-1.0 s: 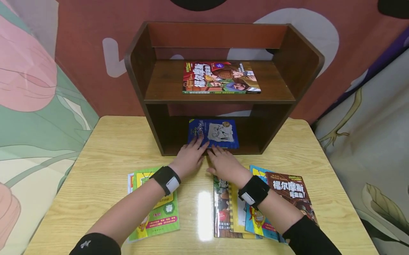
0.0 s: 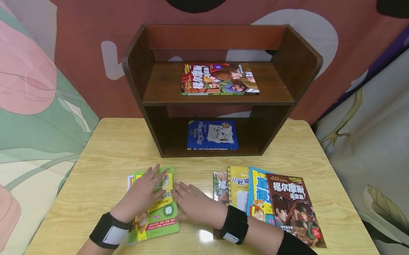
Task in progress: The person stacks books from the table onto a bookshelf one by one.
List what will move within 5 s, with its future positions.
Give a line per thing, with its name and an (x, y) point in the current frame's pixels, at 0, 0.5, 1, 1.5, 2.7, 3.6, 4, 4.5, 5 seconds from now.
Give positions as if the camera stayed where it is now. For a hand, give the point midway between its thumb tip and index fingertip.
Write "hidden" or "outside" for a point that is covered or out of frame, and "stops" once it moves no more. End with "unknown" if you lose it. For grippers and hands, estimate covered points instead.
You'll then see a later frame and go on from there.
green and yellow book: (155, 204) (155, 204) (152, 204) (154, 204) (164, 197) (167, 192) (171, 190) (174, 185) (174, 183)
left hand: (168, 182) (154, 185) (151, 185) (145, 187) (152, 194) (161, 188) (155, 185) (158, 184) (159, 185)
right hand: (173, 206) (162, 224) (154, 231) (157, 227) (175, 205) (177, 196) (181, 192) (184, 190) (192, 193)

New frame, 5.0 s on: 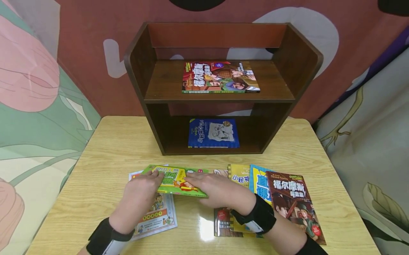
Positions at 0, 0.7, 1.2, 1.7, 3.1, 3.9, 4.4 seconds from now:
green and yellow book: (175, 180) (176, 178) (179, 174) (188, 171) (214, 130) stops
left hand: (160, 182) (164, 180) (167, 176) (177, 175) (204, 132) (205, 131) (211, 138)
right hand: (193, 190) (197, 179) (199, 174) (208, 172) (228, 130) (227, 130) (225, 135)

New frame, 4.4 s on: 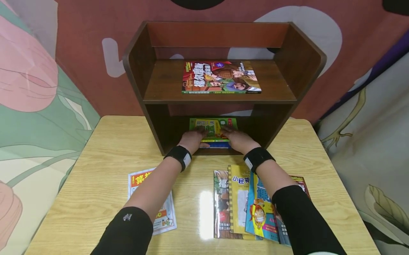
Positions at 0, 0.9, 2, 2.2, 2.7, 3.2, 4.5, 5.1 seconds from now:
left hand: (211, 139) (210, 140) (210, 140) (211, 139) (211, 139) (212, 140) (185, 180) (148, 187)

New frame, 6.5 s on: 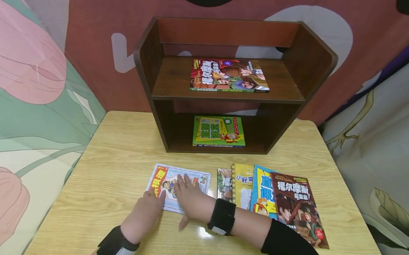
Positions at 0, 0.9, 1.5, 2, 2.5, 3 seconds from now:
white book with red and yellow title: (177, 190) (177, 187) (180, 185) (179, 181) (177, 174) (192, 156)
left hand: (160, 202) (167, 203) (164, 193) (164, 186) (163, 180) (176, 164)
right hand: (178, 206) (183, 200) (185, 198) (192, 184) (196, 173) (213, 158)

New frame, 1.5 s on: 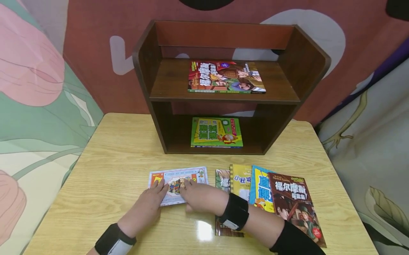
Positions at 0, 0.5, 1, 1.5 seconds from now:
white book with red and yellow title: (178, 186) (177, 182) (175, 175) (190, 156)
left hand: (163, 194) (163, 187) (161, 181) (175, 165)
right hand: (184, 199) (191, 185) (194, 174) (211, 158)

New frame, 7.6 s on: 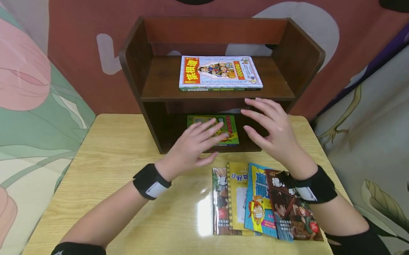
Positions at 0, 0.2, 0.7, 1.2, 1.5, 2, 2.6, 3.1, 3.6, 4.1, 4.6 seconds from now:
dark brown Sherlock Holmes book: (293, 205) (293, 205) (291, 204) (288, 200) (278, 193) (265, 186) (257, 183) (248, 183) (231, 180) (222, 178) (221, 177)
left hand: (224, 145) (229, 170) (237, 199) (237, 200) unknown
right hand: (245, 119) (246, 141) (269, 188) (268, 193) (258, 190) (249, 187) (241, 190) (245, 195) (245, 192) (241, 183) (238, 181)

